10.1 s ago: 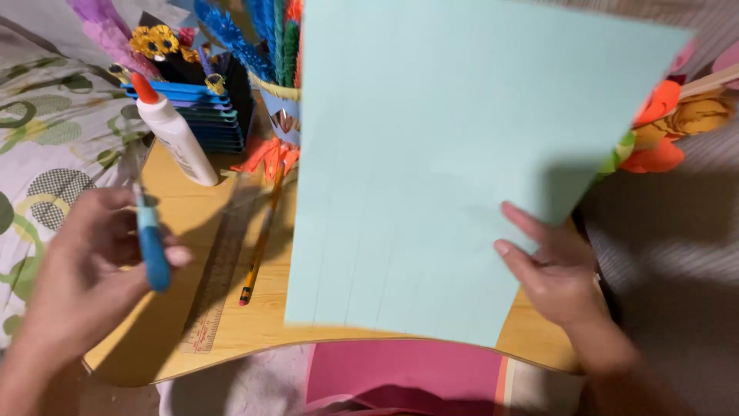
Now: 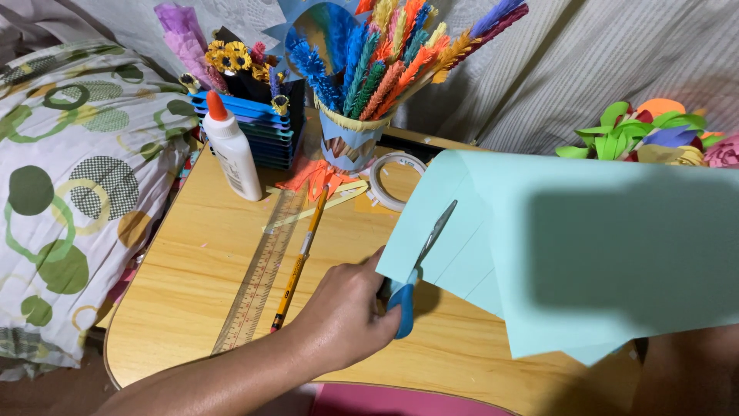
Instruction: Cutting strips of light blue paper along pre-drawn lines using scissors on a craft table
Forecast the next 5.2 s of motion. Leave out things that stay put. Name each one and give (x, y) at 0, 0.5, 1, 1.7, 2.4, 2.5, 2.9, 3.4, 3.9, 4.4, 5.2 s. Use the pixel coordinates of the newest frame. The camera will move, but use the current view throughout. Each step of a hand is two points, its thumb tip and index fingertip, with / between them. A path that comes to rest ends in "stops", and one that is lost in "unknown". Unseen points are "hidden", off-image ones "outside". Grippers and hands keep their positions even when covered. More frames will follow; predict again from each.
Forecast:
light blue sheet of paper: hidden hidden (547, 235) (466, 190) (514, 182) (503, 188) (450, 228) (446, 224) (415, 265) (407, 259) (426, 233)
blue-handled scissors: (416, 272) (413, 272) (391, 274) (349, 304) (366, 304) (359, 323) (350, 339) (342, 325) (336, 325) (330, 320) (320, 301)
left hand: (394, 306)/(394, 288) (391, 306)/(395, 284) (372, 305)/(370, 295) (331, 341)/(334, 321) (368, 343)/(357, 330) (361, 356)/(350, 336) (333, 386)/(340, 334) (340, 362)/(312, 373) (317, 374)/(312, 348) (310, 368)/(298, 352) (292, 343)/(280, 330)

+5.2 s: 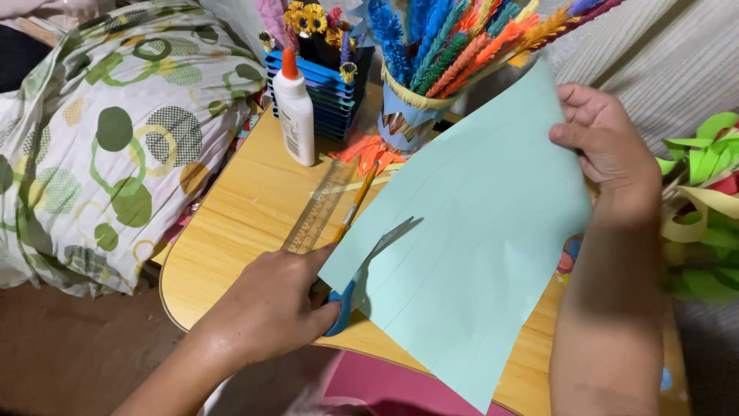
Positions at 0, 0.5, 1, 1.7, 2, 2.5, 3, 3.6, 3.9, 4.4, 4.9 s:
light blue sheet of paper: (473, 225) (476, 226) (481, 224) (475, 227) (475, 224) (477, 223) (480, 214) (458, 210) (450, 212) (522, 208) (535, 237)
blue-handled scissors: (359, 272) (360, 272) (358, 268) (354, 268) (356, 265) (365, 252) (376, 238) (344, 231) (333, 225) (378, 206) (399, 204)
left hand: (327, 305)/(318, 291) (329, 304)/(323, 280) (326, 299)/(320, 282) (323, 299)/(314, 283) (324, 298)/(323, 275) (340, 281)/(334, 261) (341, 269)/(349, 240) (288, 269)/(324, 216) (300, 266)/(298, 229) (341, 238)/(363, 197) (343, 225)/(390, 184)
right hand: (549, 130)/(540, 95) (556, 134)/(548, 101) (558, 134)/(553, 93) (554, 135)/(549, 97) (555, 135)/(550, 95) (564, 137)/(560, 90) (567, 137)/(561, 91) (552, 130)/(550, 81) (556, 139)/(561, 80) (654, 191)/(681, 141) (673, 247)/(707, 210)

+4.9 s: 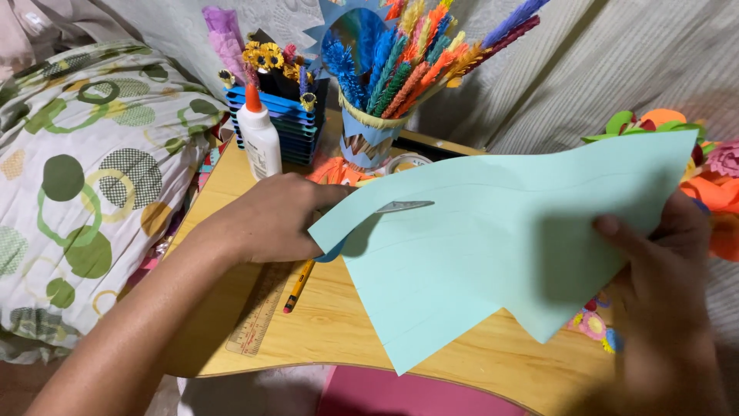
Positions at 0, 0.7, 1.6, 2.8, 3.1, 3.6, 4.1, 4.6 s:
light blue sheet of paper: (491, 231) (492, 236) (497, 259) (468, 271) (465, 277) (465, 281) (473, 273) (470, 274)
blue-handled scissors: (368, 217) (369, 221) (362, 248) (340, 258) (347, 254) (381, 239) (387, 225) (387, 230)
left hand: (319, 243)/(358, 200) (329, 239)/(356, 213) (303, 268)/(326, 263) (285, 272)/(304, 265) (297, 277)/(321, 250) (351, 260)/(376, 207) (361, 248)/(368, 229) (350, 253)/(354, 241)
right hand: (597, 223)/(617, 190) (596, 227)/(614, 188) (612, 210)/(622, 165) (574, 233)/(588, 201) (570, 240)/(584, 215) (574, 248)/(592, 213) (579, 244)/(601, 216) (572, 240)/(591, 216)

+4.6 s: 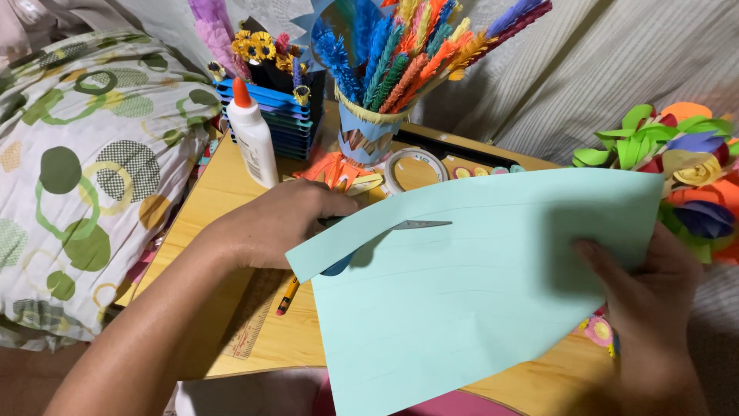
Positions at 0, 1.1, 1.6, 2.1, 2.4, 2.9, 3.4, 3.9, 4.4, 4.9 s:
light blue sheet of paper: (471, 277) (469, 279) (467, 280) (465, 289) (463, 288) (463, 287) (462, 286) (461, 286) (443, 298) (444, 296)
blue-handled scissors: (381, 233) (376, 240) (373, 241) (392, 248) (395, 246) (392, 248) (391, 248) (389, 249) (398, 261) (402, 258)
left hand: (341, 259)/(346, 245) (333, 258)/(326, 252) (336, 254)/(315, 251) (355, 272)/(374, 255) (358, 273)/(369, 255) (351, 271)/(354, 263) (341, 272)/(345, 269) (346, 269)/(333, 265) (362, 276)/(375, 268) (367, 278)/(377, 267)
right hand: (581, 245)/(602, 220) (581, 249)/(603, 224) (581, 248)/(600, 225) (569, 257)/(585, 235) (566, 261)/(583, 236) (571, 259)/(588, 235) (571, 257)/(588, 232) (569, 256)/(585, 233) (551, 257)/(564, 236) (551, 256)/(565, 237)

